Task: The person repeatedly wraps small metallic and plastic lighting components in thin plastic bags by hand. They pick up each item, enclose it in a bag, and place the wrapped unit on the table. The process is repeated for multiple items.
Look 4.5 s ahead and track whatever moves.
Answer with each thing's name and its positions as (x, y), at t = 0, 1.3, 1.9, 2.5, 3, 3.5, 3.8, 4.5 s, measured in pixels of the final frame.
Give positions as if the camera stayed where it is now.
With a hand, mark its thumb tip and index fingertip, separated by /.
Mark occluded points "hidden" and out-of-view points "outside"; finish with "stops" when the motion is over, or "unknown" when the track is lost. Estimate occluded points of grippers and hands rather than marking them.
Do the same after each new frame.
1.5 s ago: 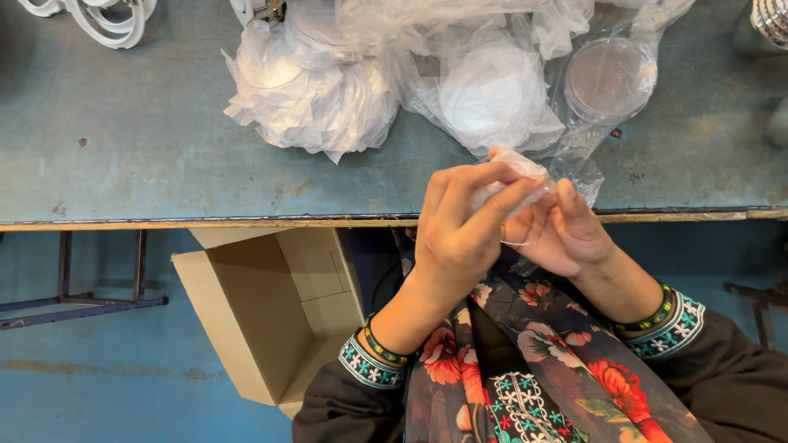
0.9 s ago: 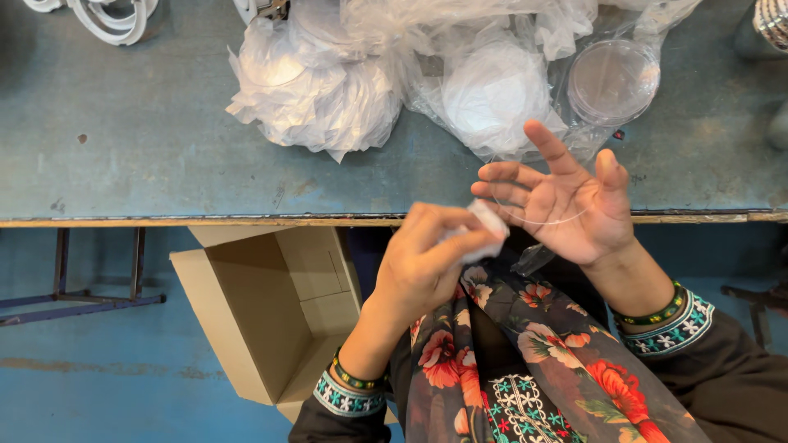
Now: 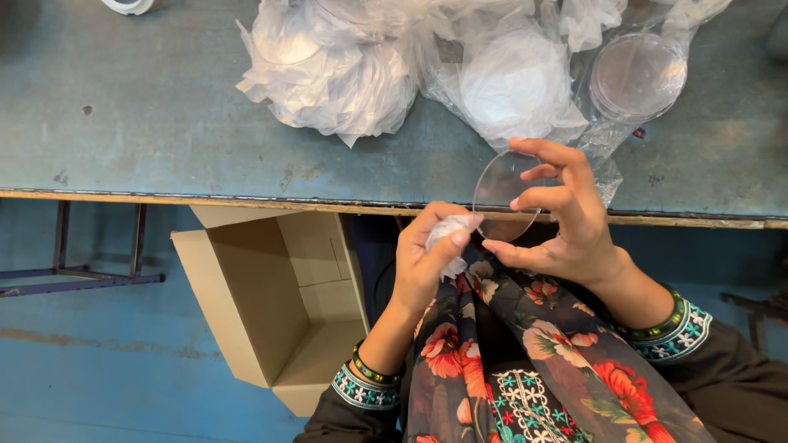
clear round disc: (508, 197) (492, 196) (500, 198) (500, 197) (508, 205) (534, 201) (526, 206) (521, 210)
crumpled wad of plastic bags: (451, 240) (451, 230) (455, 234) (456, 231) (451, 242) (491, 244) (500, 239) (496, 238)
left hand: (466, 235)/(470, 223) (472, 220)/(469, 220) (480, 227)/(476, 222) (478, 228)/(476, 223) (476, 227)/(467, 233) (527, 222)/(516, 201) (539, 216)/(530, 188) (533, 217)/(526, 195)
right hand: (483, 243)/(520, 195) (487, 246)/(507, 214) (479, 241)/(493, 204) (478, 243)/(503, 201) (507, 247)/(513, 191) (613, 188)/(531, 149) (597, 206)/(519, 154) (587, 210)/(512, 161)

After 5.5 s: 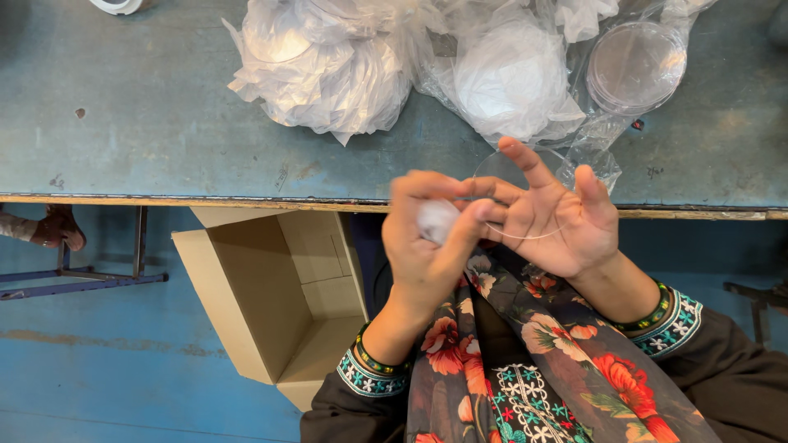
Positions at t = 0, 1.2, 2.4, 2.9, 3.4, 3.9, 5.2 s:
clear round disc: (523, 193) (623, 75) stops
crumpled wad of plastic bags: (437, 220) (429, 165) (424, 171) (442, 175) (425, 175) (414, 190) (444, 196)
thin translucent plastic bag: hidden (503, 89) (517, 100) (511, 155) (454, 134) (444, 193) hidden
thin translucent plastic bag: hidden hidden hidden hidden hidden (503, 92) (496, 123)
left hand: (479, 205)/(452, 185) (440, 149)/(437, 144) (450, 153)/(444, 156) (473, 173)/(449, 116) (431, 157)/(428, 151) (407, 172)/(412, 152) (456, 165)/(447, 161)
right hand: (591, 168)/(504, 143) (588, 118)/(655, 39) (563, 97)/(577, 100) (578, 123)/(566, 125) (539, 142)/(545, 126) (526, 123)/(527, 112) (580, 87)/(588, 77)

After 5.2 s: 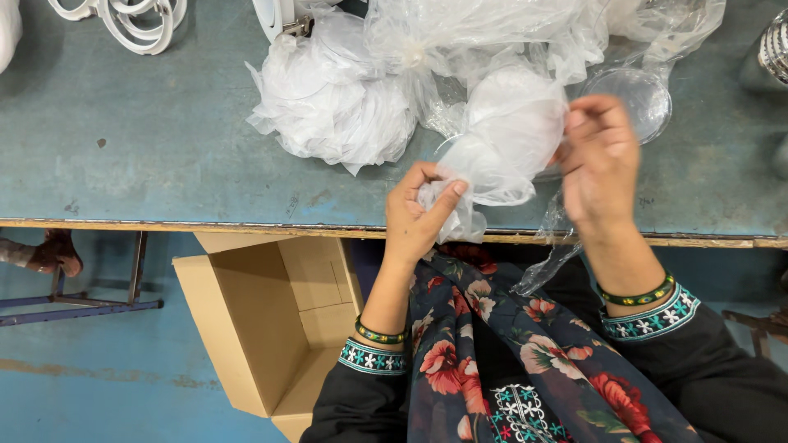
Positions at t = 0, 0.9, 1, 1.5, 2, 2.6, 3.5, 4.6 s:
crumpled wad of plastic bags: (448, 214) (437, 206) (443, 208) (440, 214) (416, 206) (354, 198) (379, 196) (466, 220)
clear round disc: (515, 123) (523, 144) (510, 152) (478, 165) (605, 108) (462, 169) (620, 98) (624, 102)
thin translucent plastic bag: (499, 145) (500, 147) (488, 147) (458, 163) (419, 166) (360, 176) hidden hidden
clear round disc: hidden hidden hidden (507, 106) (507, 106) (507, 106) (507, 106) (479, 160)
thin translucent plastic bag: hidden hidden hidden (509, 113) (509, 113) (509, 113) (509, 113) (479, 166)
left hand: (460, 185)/(451, 181) (474, 196)/(435, 157) (467, 191)/(430, 151) (436, 178)/(434, 171) (377, 174)/(383, 159) (349, 184)/(327, 172) (376, 187)/(364, 184) (477, 176)/(475, 175)
right hand: (579, 113)/(586, 104) (556, 148)/(548, 138) (544, 149)/(536, 140) (523, 173)/(510, 168) (637, 113)/(631, 102) (516, 179)/(521, 140) (580, 135)/(624, 43) (490, 220)/(494, 213)

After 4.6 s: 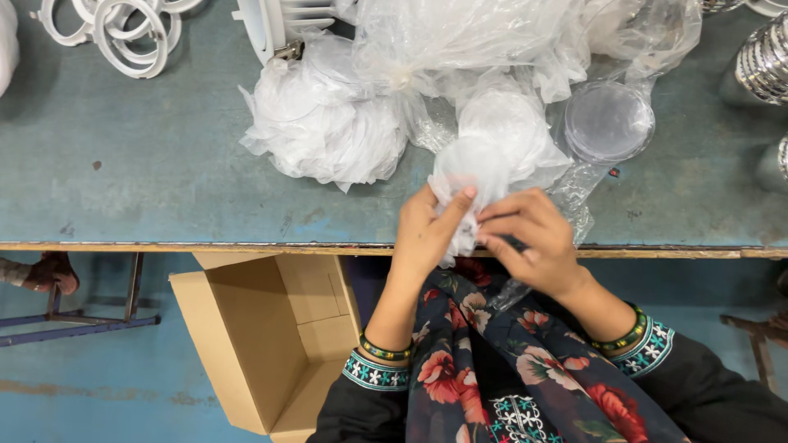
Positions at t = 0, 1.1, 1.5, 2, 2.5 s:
crumpled wad of plastic bags: (459, 234) (457, 246) (461, 244) (427, 229) (411, 229)
clear round disc: (472, 174) (486, 206) (491, 202) (607, 120) (613, 114)
thin translucent plastic bag: (472, 180) (490, 204) (487, 205) (437, 169) (419, 200)
left hand: (469, 191)/(468, 188) (463, 214)/(469, 199) (468, 212)/(468, 204) (403, 198)/(405, 167) (389, 205)/(395, 212)
right hand: (483, 235)/(487, 228) (535, 184)/(538, 176) (538, 196)/(526, 191) (655, 119)/(650, 110) (564, 155)/(576, 134)

